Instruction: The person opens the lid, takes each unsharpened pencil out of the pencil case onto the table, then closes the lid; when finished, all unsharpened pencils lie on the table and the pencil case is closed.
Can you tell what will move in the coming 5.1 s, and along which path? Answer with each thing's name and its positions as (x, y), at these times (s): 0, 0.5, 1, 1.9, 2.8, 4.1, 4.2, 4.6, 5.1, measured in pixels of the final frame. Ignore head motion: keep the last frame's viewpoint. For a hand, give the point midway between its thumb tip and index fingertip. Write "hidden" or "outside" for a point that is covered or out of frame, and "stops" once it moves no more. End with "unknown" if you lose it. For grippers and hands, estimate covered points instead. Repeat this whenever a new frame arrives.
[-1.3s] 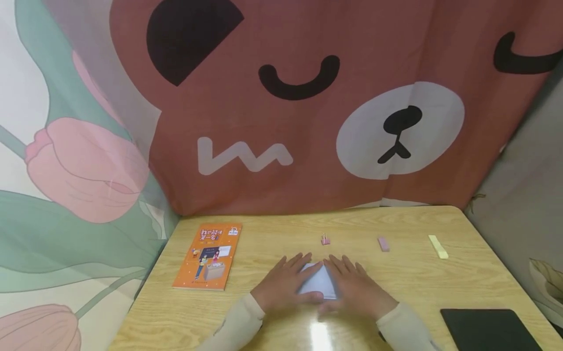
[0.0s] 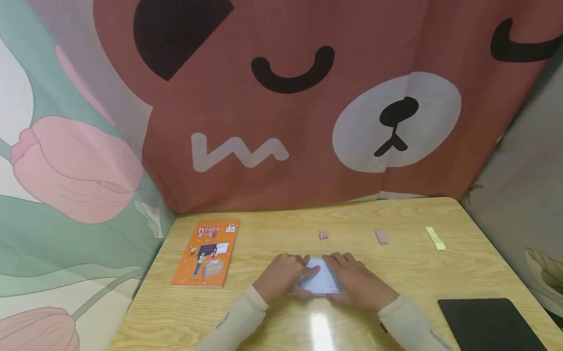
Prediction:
light blue pencil case: (320, 278) (319, 278) (320, 272) (319, 265) (315, 262) stops
left hand: (320, 282) (317, 270) (299, 256) (297, 270) (295, 268) (295, 268) stops
right hand: (327, 277) (325, 270) (326, 253) (325, 235) (328, 271) (407, 268) (409, 270) (400, 271) (399, 269)

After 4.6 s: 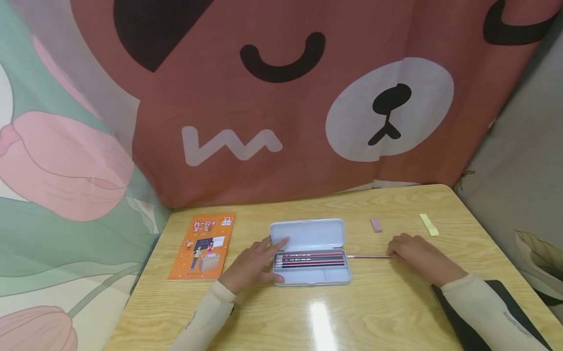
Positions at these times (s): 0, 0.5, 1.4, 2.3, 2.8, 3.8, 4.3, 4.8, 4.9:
dark green striped pencil: hidden hidden hidden (309, 257) (308, 260) (384, 247) stops
right hand: (394, 259) (394, 257) (325, 261) (320, 259) (323, 260) (398, 251) (394, 252) (378, 244) (366, 248)

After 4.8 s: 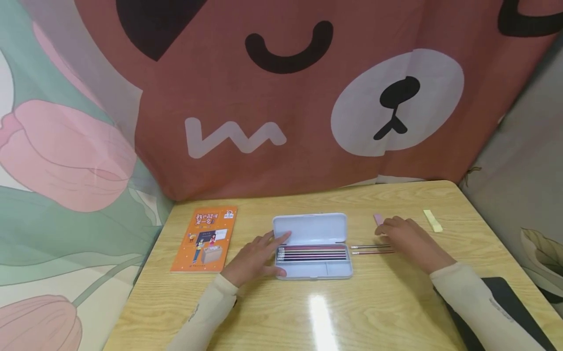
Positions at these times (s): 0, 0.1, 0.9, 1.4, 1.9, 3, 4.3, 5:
blue striped pencil: hidden hidden (312, 252) (312, 250) (376, 234) (383, 241) stops
red striped pencil: hidden hidden hidden hidden hidden hidden (312, 251) (337, 243)
right hand: (381, 240) (369, 244) (326, 255) (329, 252) (394, 236) (395, 240) (336, 257) (358, 244)

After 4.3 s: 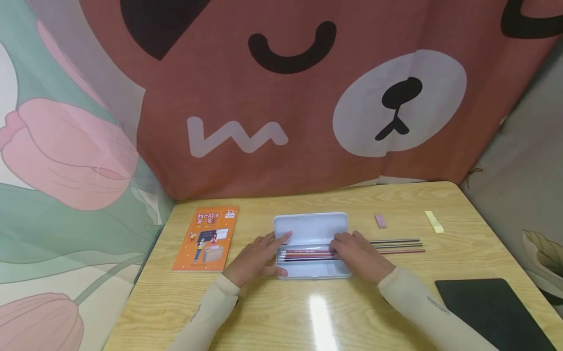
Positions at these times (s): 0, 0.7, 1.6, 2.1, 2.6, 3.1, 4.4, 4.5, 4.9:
red striped pencil: (313, 251) (338, 243) (383, 234) stops
yellow pencil: hidden (313, 253) (313, 253) (313, 253) (313, 253) (313, 253) (354, 244) (371, 243) (390, 260)
right hand: (337, 257) (360, 244) (404, 237) (403, 237) (398, 233) (343, 253) (378, 244) (392, 246) (411, 260)

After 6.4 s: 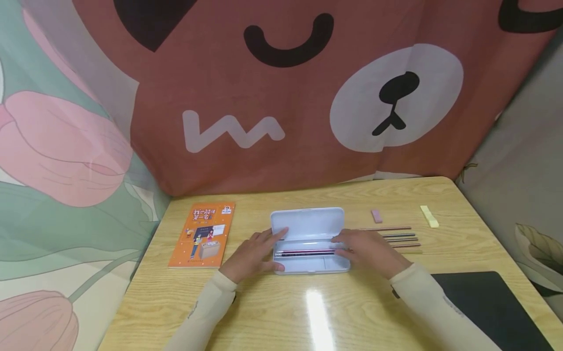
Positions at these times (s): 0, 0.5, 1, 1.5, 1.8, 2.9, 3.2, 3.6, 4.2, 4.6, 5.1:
red striped pencil: (310, 253) (309, 254) (309, 255) (309, 254) (310, 253) (389, 259) stops
right hand: (337, 249) (327, 255) (328, 255) (329, 257) (329, 254) (407, 261) (404, 260) (403, 259) (343, 249) (325, 252) (326, 250)

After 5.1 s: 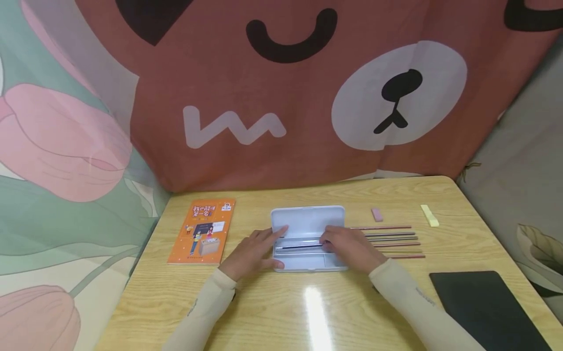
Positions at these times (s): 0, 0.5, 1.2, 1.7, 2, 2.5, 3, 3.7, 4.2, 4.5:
blue striped pencil: (310, 247) (353, 244) (391, 264) stops
red pencil: hidden hidden hidden hidden hidden hidden hidden (311, 252) (346, 243) (387, 256)
right hand: (326, 248) (371, 248) (408, 264) (406, 264) (403, 263) (357, 254) (326, 255) (326, 253) (363, 245) (400, 258)

